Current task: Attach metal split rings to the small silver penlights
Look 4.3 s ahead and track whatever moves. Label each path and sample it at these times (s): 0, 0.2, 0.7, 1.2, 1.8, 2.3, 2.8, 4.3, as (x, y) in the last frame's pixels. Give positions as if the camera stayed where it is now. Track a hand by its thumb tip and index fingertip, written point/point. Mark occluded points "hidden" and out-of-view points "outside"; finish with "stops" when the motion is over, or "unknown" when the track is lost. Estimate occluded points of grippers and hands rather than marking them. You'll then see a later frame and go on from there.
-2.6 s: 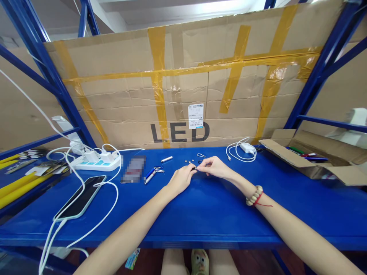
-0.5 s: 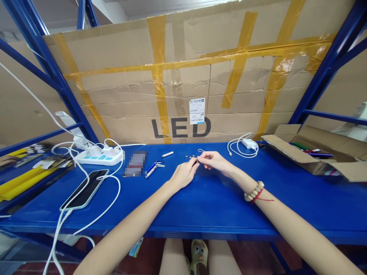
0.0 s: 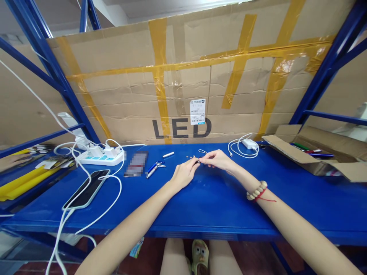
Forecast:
right hand: (198, 159)/(201, 163) (198, 163)/(200, 164) (198, 169)/(200, 168) (196, 163)/(199, 166) (197, 164)/(200, 166) (196, 165)/(200, 167) (194, 163)/(201, 167) (196, 164)/(206, 167)

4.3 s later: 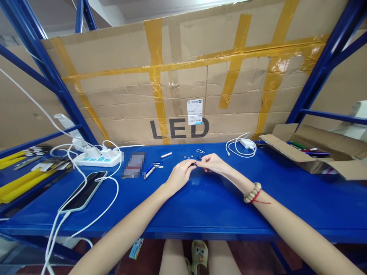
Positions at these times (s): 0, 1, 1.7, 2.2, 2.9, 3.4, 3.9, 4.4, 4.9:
right hand: (193, 164)/(204, 167) (197, 166)/(198, 167) (193, 166)/(199, 169) (191, 164)/(200, 168) (195, 158)/(200, 165) (197, 160)/(196, 159) (198, 165)/(199, 163) stops

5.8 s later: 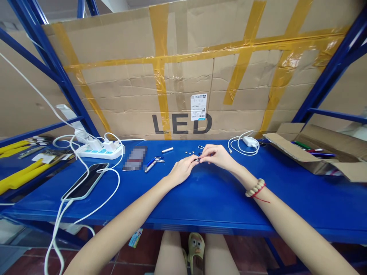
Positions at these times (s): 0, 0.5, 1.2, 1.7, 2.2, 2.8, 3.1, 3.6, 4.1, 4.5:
left hand: (197, 161)/(201, 161) (198, 162)/(201, 163) (194, 159)/(199, 155) (192, 155)/(196, 154) (194, 158)/(198, 159) (195, 159)/(198, 162) stops

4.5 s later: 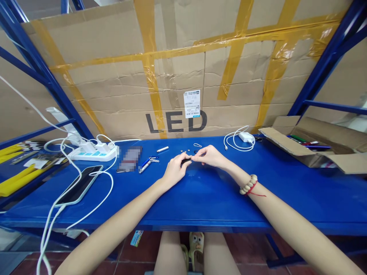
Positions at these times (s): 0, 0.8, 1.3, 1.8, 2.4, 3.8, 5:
left hand: (190, 161)/(191, 161) (189, 161)/(191, 161) (190, 160)/(192, 156) (192, 162)/(196, 159) (190, 157)/(194, 157) (190, 160)/(189, 161) (195, 161)/(198, 157)
right hand: (190, 159)/(193, 161) (190, 159)/(194, 162) (190, 157)/(196, 162) (191, 162)/(199, 164) (192, 156)/(194, 153) (188, 157)/(196, 161) (193, 159)/(203, 162)

